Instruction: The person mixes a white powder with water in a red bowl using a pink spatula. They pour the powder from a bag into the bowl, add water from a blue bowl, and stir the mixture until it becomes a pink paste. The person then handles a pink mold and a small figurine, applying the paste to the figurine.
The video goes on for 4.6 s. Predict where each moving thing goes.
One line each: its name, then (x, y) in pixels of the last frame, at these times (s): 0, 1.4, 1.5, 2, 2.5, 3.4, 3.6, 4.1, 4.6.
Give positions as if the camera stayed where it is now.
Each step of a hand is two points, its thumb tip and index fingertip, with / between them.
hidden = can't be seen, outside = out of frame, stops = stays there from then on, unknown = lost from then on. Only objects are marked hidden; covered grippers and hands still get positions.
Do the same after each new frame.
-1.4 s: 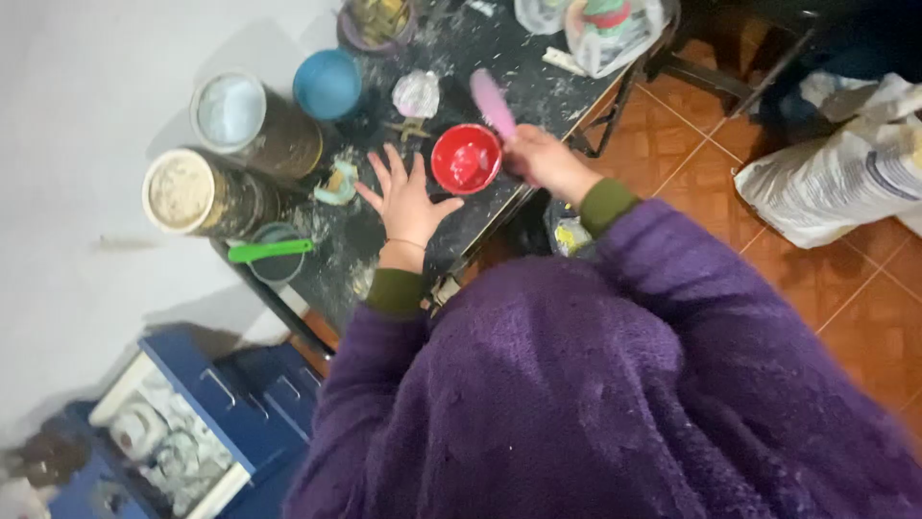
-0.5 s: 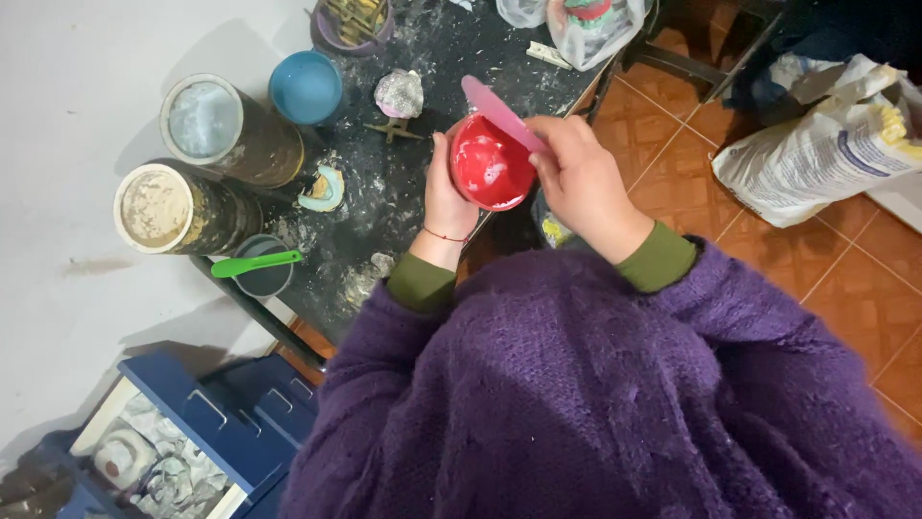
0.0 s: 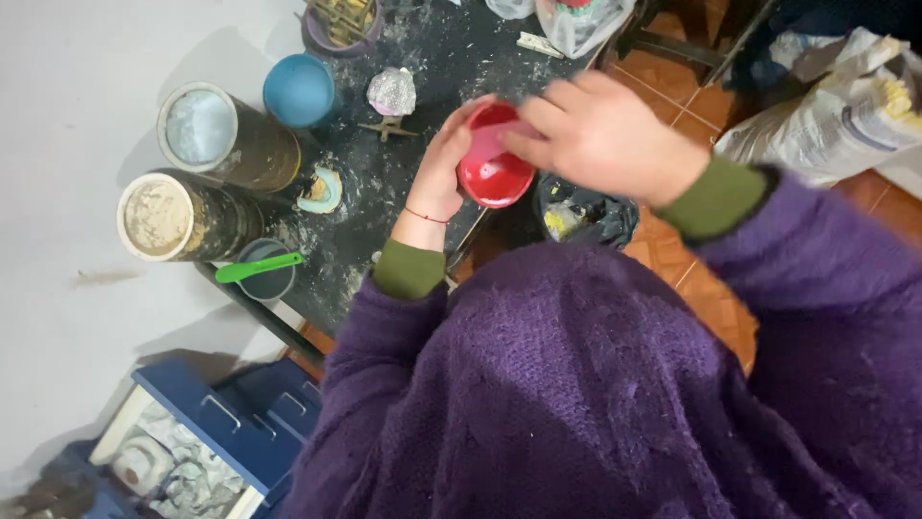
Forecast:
red mixing bowl: (496, 156) (484, 134) (482, 132) (486, 133) (482, 130) (471, 128) (454, 114) (463, 129) (467, 127)
pink spatula: (497, 141) (492, 156) (488, 113) (499, 144) (499, 151) (479, 168) (501, 138) (538, 144) (520, 140)
left hand: (455, 126)/(487, 101) (438, 106)/(468, 81) (438, 106)/(468, 81) (452, 107)/(466, 81) (471, 110)/(467, 77) (445, 123)/(436, 83) (403, 124)/(416, 72) (406, 111)/(443, 91) (470, 122)/(454, 85)
right hand: (544, 147)/(508, 133) (546, 171)/(516, 149) (541, 149)/(512, 107) (545, 160)/(527, 141) (552, 169)/(520, 142) (503, 198)/(480, 189) (531, 165)/(507, 166) (575, 161)/(547, 141) (550, 159)/(537, 144)

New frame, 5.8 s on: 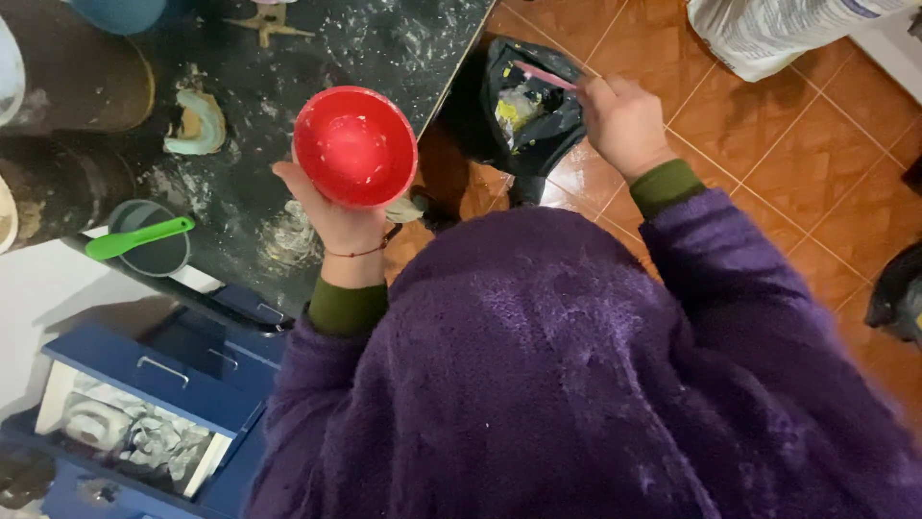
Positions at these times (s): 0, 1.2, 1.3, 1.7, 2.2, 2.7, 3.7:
red mixing bowl: (356, 146) (377, 147) (377, 147) (367, 141) (383, 117) (352, 88) (291, 103)
pink spatula: (553, 79) (565, 64) (564, 56) (573, 42) (438, 102) (305, 33) (292, 26)
left hand: (274, 173)/(313, 114) (315, 152)/(342, 103) (315, 152)/(341, 102) (300, 147)/(323, 95) (289, 145)/(305, 98) (302, 163)/(273, 130) (257, 151)/(280, 160)
right hand: (582, 96)/(585, 91) (595, 82)/(590, 69) (594, 79)/(589, 66) (600, 69)/(599, 61) (464, 112)/(446, 122) (342, 47)/(342, 70) (524, 6)/outside

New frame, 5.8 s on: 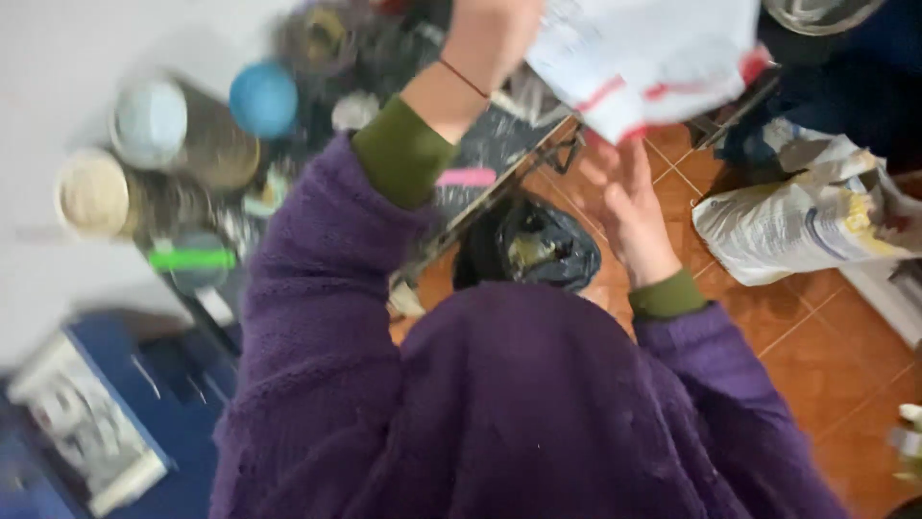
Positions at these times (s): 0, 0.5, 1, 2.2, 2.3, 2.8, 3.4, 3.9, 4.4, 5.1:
white and red powder bag: hidden (453, 189) (424, 191) (404, 228) (402, 227) (401, 227) (399, 228) (397, 225) (390, 231) (386, 231)
right hand: (609, 185)/(619, 142) (495, 232)/(488, 198) (480, 228)/(476, 186) (466, 229)/(459, 190) (465, 229)/(457, 191) (464, 225)/(459, 194) (462, 224)/(456, 193) (461, 222)/(457, 196) (454, 229)/(447, 198) (452, 228)/(449, 198)

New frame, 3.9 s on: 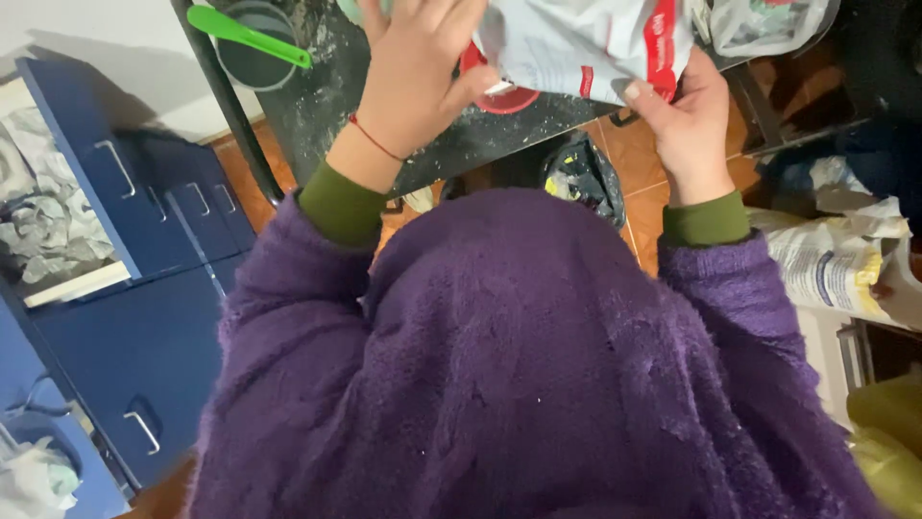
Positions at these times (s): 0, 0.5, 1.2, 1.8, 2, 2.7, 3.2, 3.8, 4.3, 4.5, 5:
left hand: (495, 70)/outside (498, 69)/outside (498, 62)/outside (492, 57)/outside (496, 55)/outside (486, 51)/outside (483, 53)/outside (481, 51)/outside (483, 49)/outside stops

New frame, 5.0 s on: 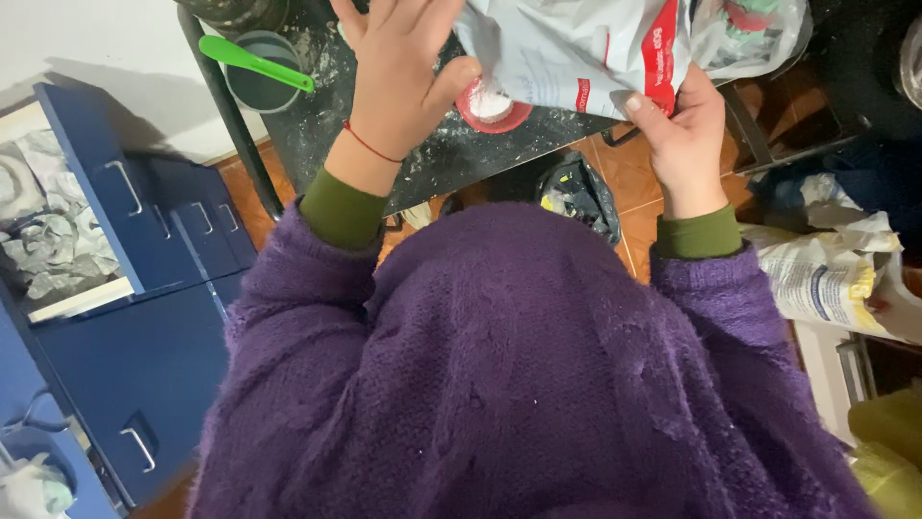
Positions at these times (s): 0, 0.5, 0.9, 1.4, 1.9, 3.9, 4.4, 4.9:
right hand: (631, 97)/(642, 64) (631, 96)/(640, 67) (632, 98)/(642, 70) (642, 98)/(647, 70) (635, 100)/(642, 72) (791, 203)/(778, 186) (772, 384)/(763, 378) (644, 168)/(649, 178)

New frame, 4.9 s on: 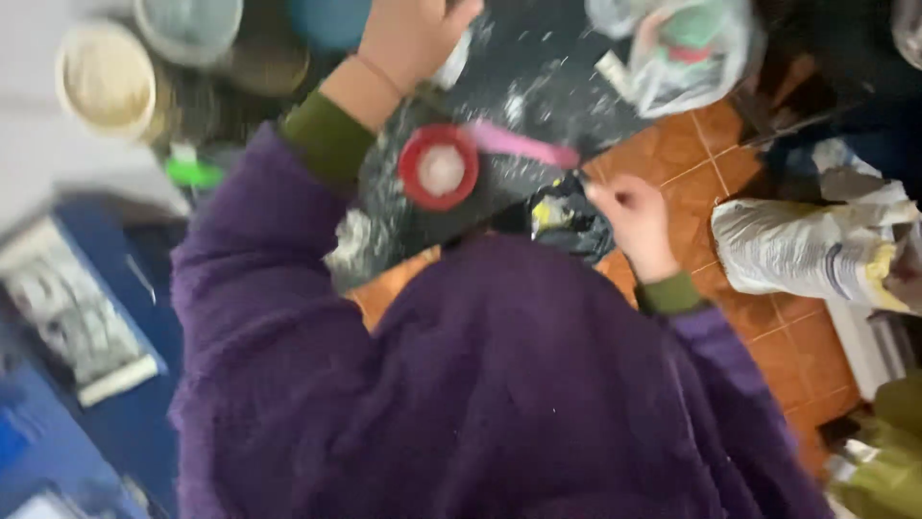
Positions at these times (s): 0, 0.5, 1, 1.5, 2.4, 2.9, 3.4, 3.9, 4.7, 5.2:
red mixing bowl: (438, 167) (412, 154) (336, 199) (288, 196) (391, 164) (417, 167) (415, 166) (415, 171) (399, 171) (394, 172)
blue bowl: (329, 20) (329, 20) (329, 20) outside (417, 132) (445, 145) (437, 144) (431, 144) (412, 138) (408, 134)
right hand: (592, 198)/(599, 205) (446, 156)/(437, 158) (357, 95)/(351, 71) (335, 33)/(343, 16) (462, 189)/(480, 165) (486, 201)/(503, 177) (480, 200)/(495, 180) (478, 202)/(497, 180) (461, 194)/(476, 173) (460, 190)/(473, 169)

